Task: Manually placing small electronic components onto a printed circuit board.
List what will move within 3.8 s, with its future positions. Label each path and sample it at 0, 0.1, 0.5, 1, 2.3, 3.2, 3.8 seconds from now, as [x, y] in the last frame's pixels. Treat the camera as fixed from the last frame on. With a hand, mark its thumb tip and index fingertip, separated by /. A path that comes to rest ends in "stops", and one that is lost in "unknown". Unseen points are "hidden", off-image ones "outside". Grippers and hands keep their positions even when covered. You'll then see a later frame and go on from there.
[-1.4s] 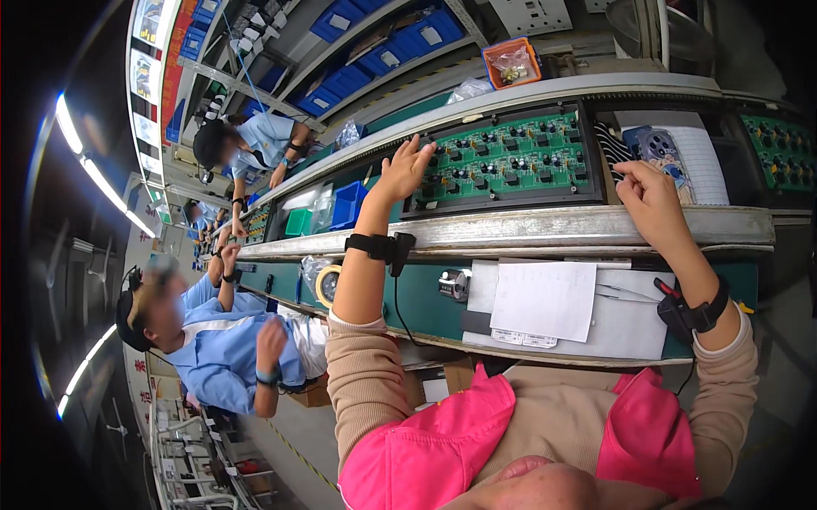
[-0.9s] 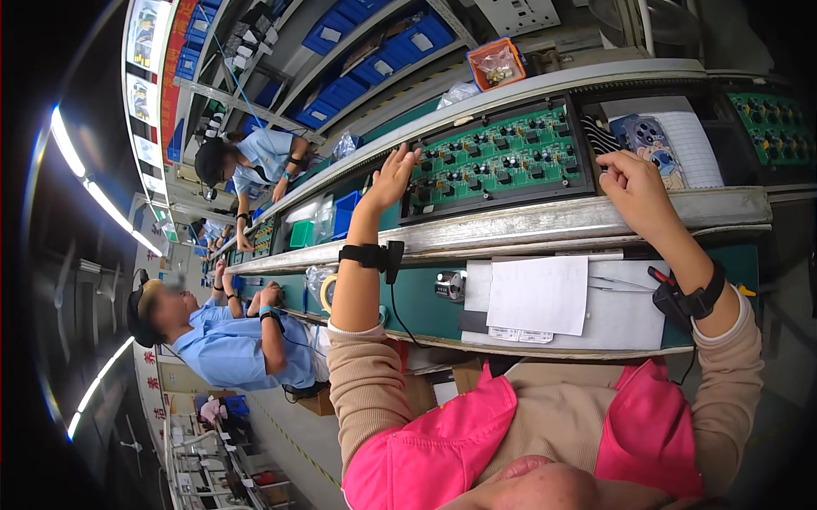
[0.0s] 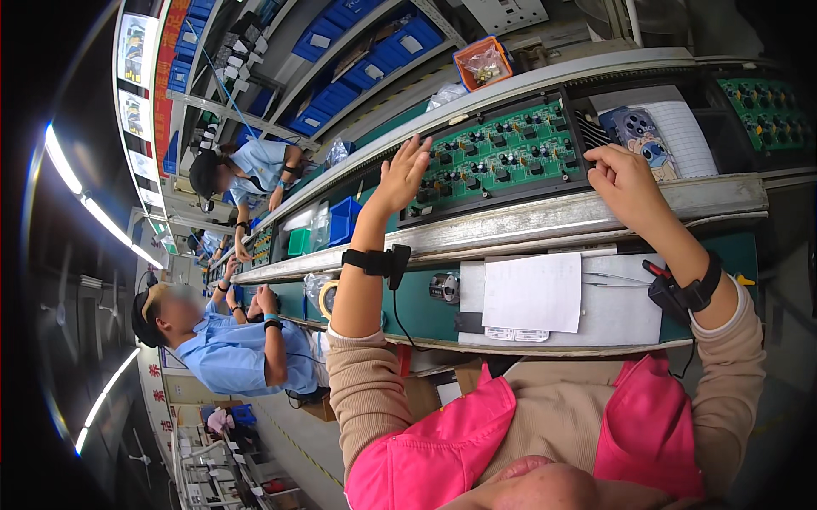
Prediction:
black tray with green circuit boards: [492, 156] [493, 154] [497, 154] [500, 153] [506, 150] [523, 147] [529, 143]
right hand: [594, 172]/[591, 159] [593, 172]/[591, 160] [593, 172]/[589, 159] [591, 173]/[588, 158] [601, 162]/[603, 149] [620, 147]/[618, 143] [623, 144]/[625, 143]

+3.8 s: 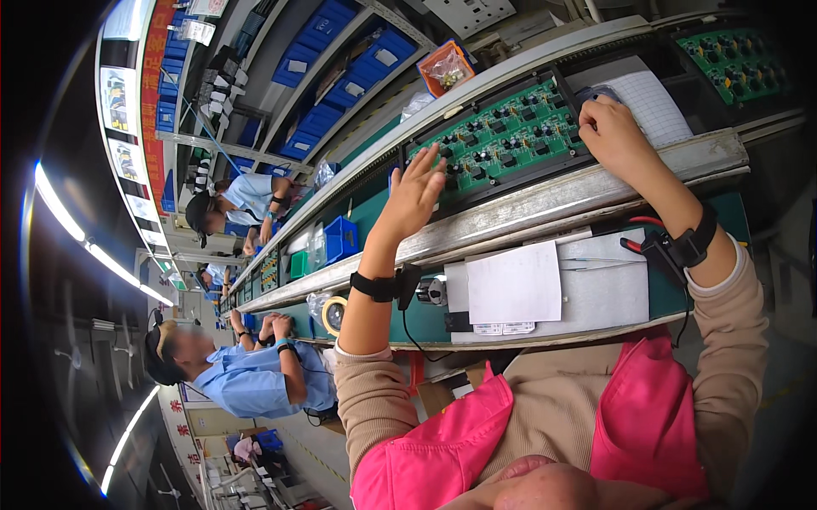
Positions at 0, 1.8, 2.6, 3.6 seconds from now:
black tray with green circuit boards: [499, 139] [470, 166] stops
left hand: [446, 180]/[446, 167] [344, 217]/[363, 198] [340, 219]/[360, 199] [351, 216]/[370, 200]
right hand: [586, 124]/[588, 123] [456, 308]/[449, 288] [536, 205]/[521, 194] [729, 75]/[729, 72]

